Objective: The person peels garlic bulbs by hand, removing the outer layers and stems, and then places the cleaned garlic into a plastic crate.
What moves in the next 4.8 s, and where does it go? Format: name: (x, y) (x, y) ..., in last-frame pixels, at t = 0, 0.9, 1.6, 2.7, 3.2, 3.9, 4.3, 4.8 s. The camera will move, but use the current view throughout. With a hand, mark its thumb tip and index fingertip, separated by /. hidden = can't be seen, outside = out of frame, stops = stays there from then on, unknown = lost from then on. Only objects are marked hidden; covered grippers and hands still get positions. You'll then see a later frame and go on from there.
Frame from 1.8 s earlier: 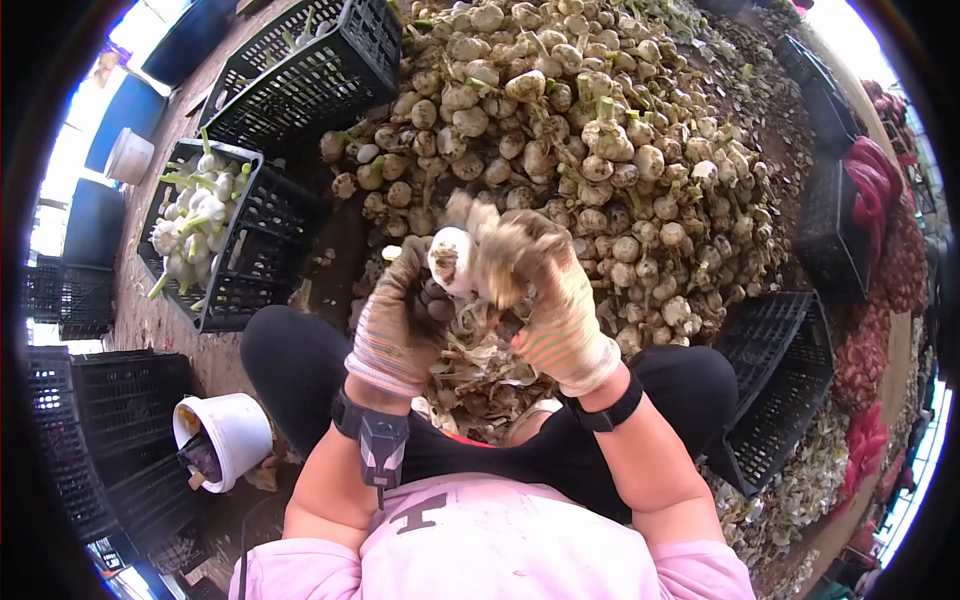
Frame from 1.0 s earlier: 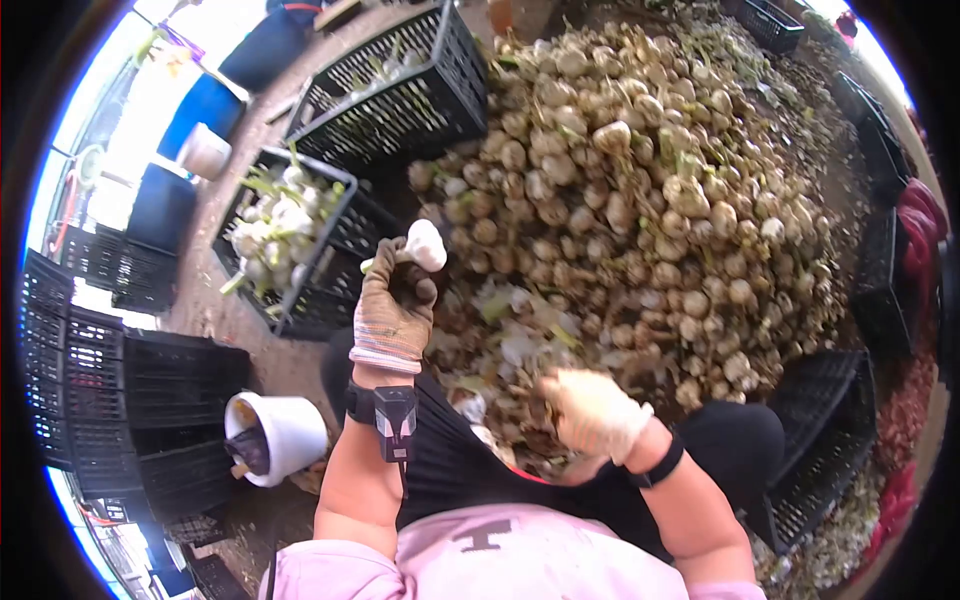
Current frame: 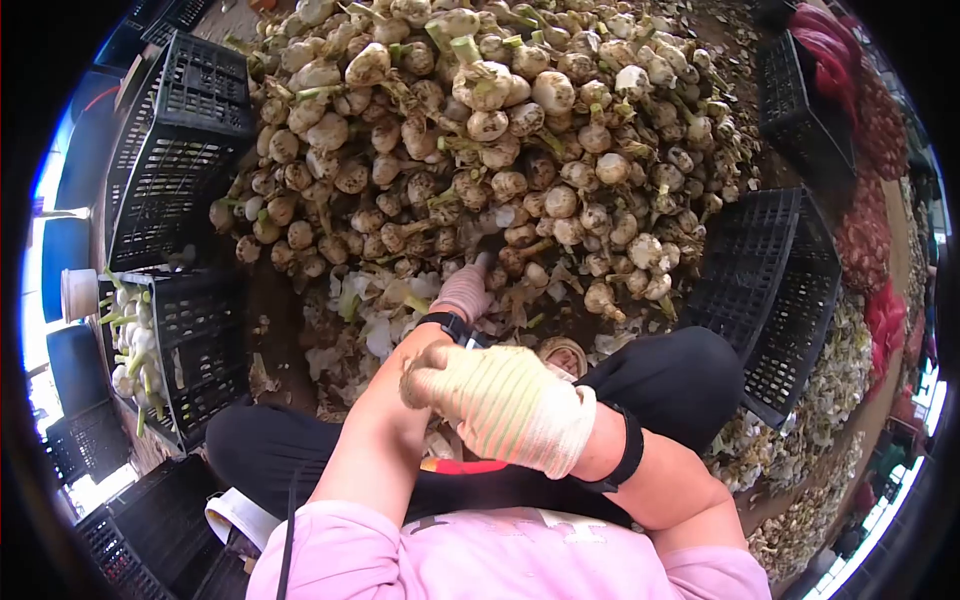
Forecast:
garlic bulb with stem: hidden (401, 369) (330, 423) (300, 369) (345, 408) (283, 397) (324, 399) (277, 442)
left hand: (490, 297)/(488, 257) (426, 411)/(378, 309) (267, 445)/(358, 337) (255, 321)/(276, 306) (296, 370)/(326, 349) (242, 431)/(240, 397) (284, 418)/(306, 349) (302, 473)/(260, 413)
right hand: (454, 410)/(414, 392) (421, 371)/(412, 330) (407, 398)/(381, 361) (439, 463)/(389, 414) (359, 409)/(346, 328) (373, 409)/(336, 332) (363, 384)/(343, 370) (399, 413)/(360, 410)

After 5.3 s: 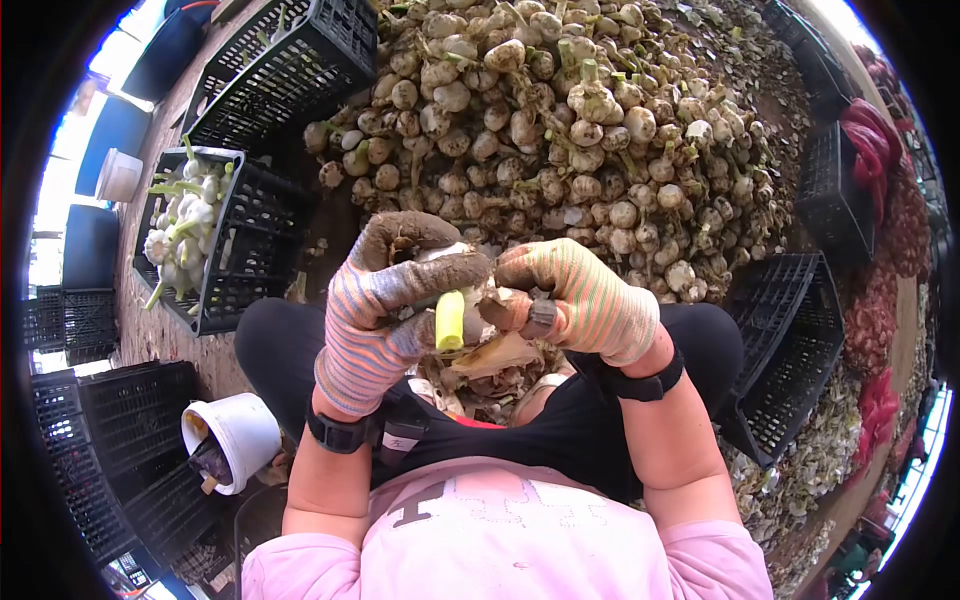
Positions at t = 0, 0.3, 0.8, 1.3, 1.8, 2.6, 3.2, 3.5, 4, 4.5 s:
garlic bulb with stem: (454, 279) (458, 279) (452, 250) (456, 236) (294, 227) hidden hidden hidden hidden hidden
garlic bulb with stem: hidden hidden hidden hidden hidden hidden (521, 235) (469, 271) (455, 266) (510, 276)
left hand: (480, 327)/(472, 273) (436, 295)/(454, 251) (403, 245)/(441, 219) (421, 272)/(408, 233) (258, 249)/(283, 198) (579, 269)/(567, 241) (541, 283)/(529, 192) (515, 329)/(505, 237) (423, 212)/(502, 204) (494, 265)/(491, 246)
right hand: (490, 298)/(484, 308) (513, 265)/(493, 257) (521, 250)/(506, 226) (547, 206)/(511, 187) (470, 284)/(453, 281) (556, 260)/(567, 266) (543, 234)/(528, 216) (547, 241)/(506, 243) (541, 258)/(509, 224) (547, 220)/(529, 193)

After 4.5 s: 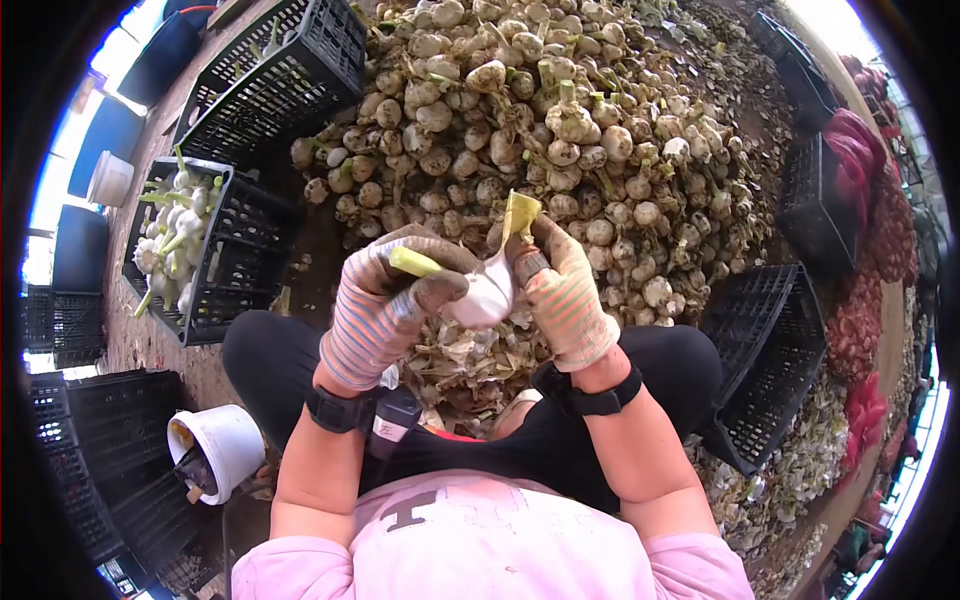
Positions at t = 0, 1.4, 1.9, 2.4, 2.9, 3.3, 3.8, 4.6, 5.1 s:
garlic bulb with stem: (480, 294) (439, 273) (368, 264) (434, 260) (432, 277) (401, 285) (411, 293) (415, 278) (472, 293)
left hand: (462, 284)/(461, 266) (394, 272)/(405, 245) (329, 241)/(329, 236) (405, 266)/(414, 238) (431, 300)/(428, 266) (350, 279)/(376, 250) (355, 282)/(385, 259) (399, 290)/(391, 262) (471, 340)/(482, 320)
right hand: (516, 240)/(500, 215) (477, 272)/(460, 295) (455, 342)/(446, 341) (480, 243)/(467, 218) (441, 305)/(439, 288) (466, 290)/(452, 300) (470, 291)/(461, 299) (454, 283)/(441, 280) (528, 190)/(464, 222)

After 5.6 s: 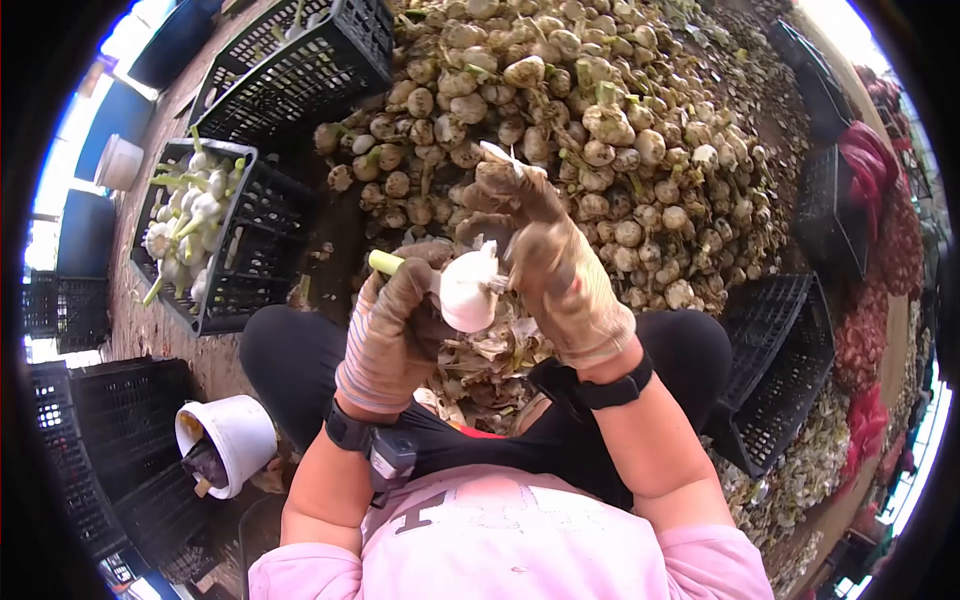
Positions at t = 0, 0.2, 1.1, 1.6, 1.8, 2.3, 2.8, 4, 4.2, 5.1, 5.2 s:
garlic bulb with stem: (468, 291) (457, 289) (398, 237) hidden hidden hidden hidden hidden hidden hidden hidden
garlic bulb with stem: hidden hidden hidden (594, 287) (594, 287) (590, 264) (580, 283) (562, 351) (480, 239) (450, 242) (351, 218)
left hand: (419, 268)/(449, 256) (418, 266)/(446, 253) (348, 241)/(369, 228) (280, 191)/(283, 161) (571, 270)/(577, 260) (578, 263)/(582, 250) (574, 324)/(584, 242) (532, 340)/(538, 312) (415, 219)/(444, 211) (397, 230)/(408, 225) (307, 222)/(325, 220)
right hand: (563, 240)/(504, 188) (501, 284)/(473, 249) (477, 324)/(433, 309) (726, 212)/(700, 189) (745, 227)/(733, 206) (630, 265)/(640, 233) (606, 265)/(586, 247) (585, 252)/(569, 246) (545, 324)/(520, 312) (544, 242)/(534, 236) (515, 312)/(508, 287)

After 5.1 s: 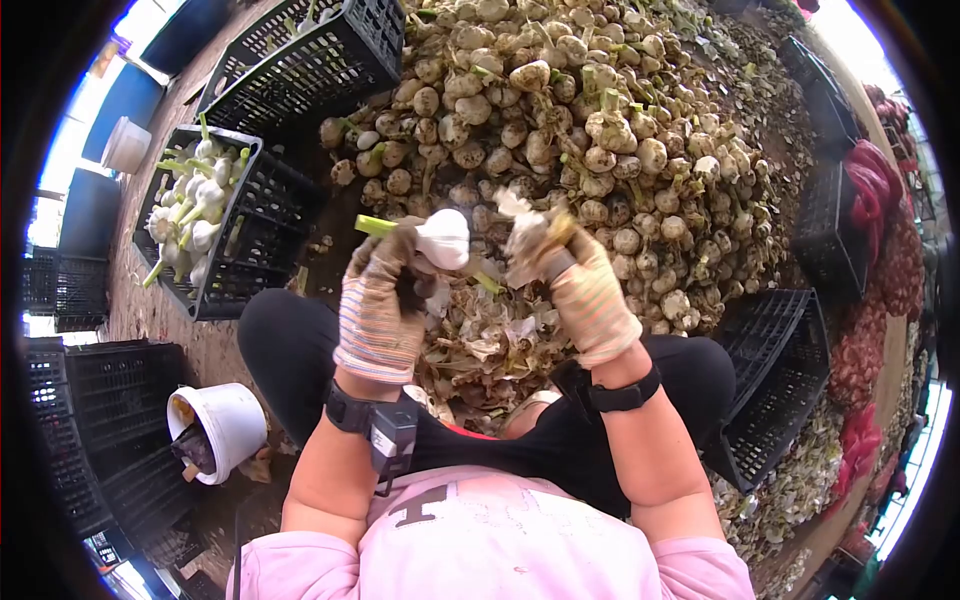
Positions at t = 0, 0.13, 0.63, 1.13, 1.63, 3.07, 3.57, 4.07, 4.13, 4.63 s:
garlic bulb with stem: (442, 238) (348, 210) hidden hidden hidden hidden hidden hidden hidden hidden
garlic bulb with stem: hidden hidden hidden hidden hidden (479, 273) (508, 284) (445, 212) (455, 217) (456, 234)
left hand: (391, 225)/(404, 220) (306, 213)/(323, 211) (415, 140)/(422, 141) (481, 223)/(469, 202) (482, 246)/(476, 215) (456, 210)/(534, 235) (462, 245)/(476, 235) (405, 208)/(427, 210) (419, 210)/(442, 215) (412, 224)/(430, 220)
right hand: (536, 243)/(528, 237) (507, 312)/(501, 288) (503, 376)/(493, 328) (569, 260)/(551, 241) (564, 268)/(543, 240) (561, 279)/(529, 246) (528, 270)/(508, 257) (508, 288)/(511, 224) (511, 281)/(506, 212) (497, 258)/(506, 201)

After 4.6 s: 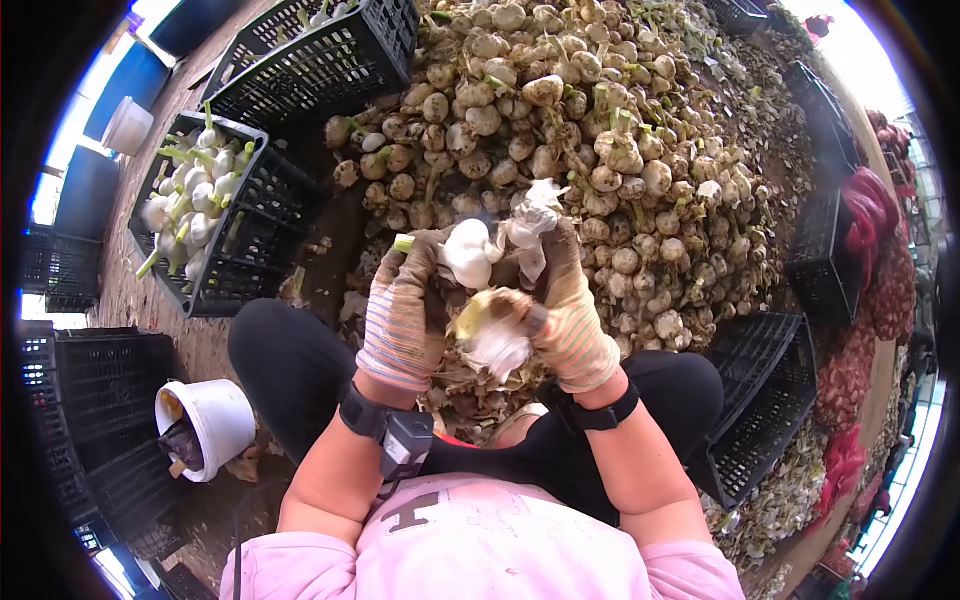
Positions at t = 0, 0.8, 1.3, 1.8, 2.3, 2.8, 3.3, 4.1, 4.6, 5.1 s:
garlic bulb with stem: (468, 252) (182, 178) hidden hidden hidden hidden hidden hidden hidden hidden
garlic bulb with stem: hidden hidden (482, 118) (520, 162) (538, 278) (517, 288) (513, 296) (398, 253) (437, 257) (233, 165)
left hand: (425, 239)/(443, 236) (159, 196)/(171, 183) (498, 132)/(466, 110) (513, 182)/(518, 138) (551, 319)/(555, 243) (519, 307)/(514, 242) (527, 297)/(510, 248) (340, 236)/(374, 216) (388, 275)/(387, 246) (205, 192)/(206, 174)
right hand: (511, 282)/(521, 223) (480, 372)/(463, 351) (503, 316)/(491, 264) (608, 208)/(542, 223) (591, 251)/(541, 260) (576, 274)/(549, 249) (558, 277)/(529, 253) (514, 312)/(506, 293) (492, 265)/(480, 232) (475, 363)/(464, 337)

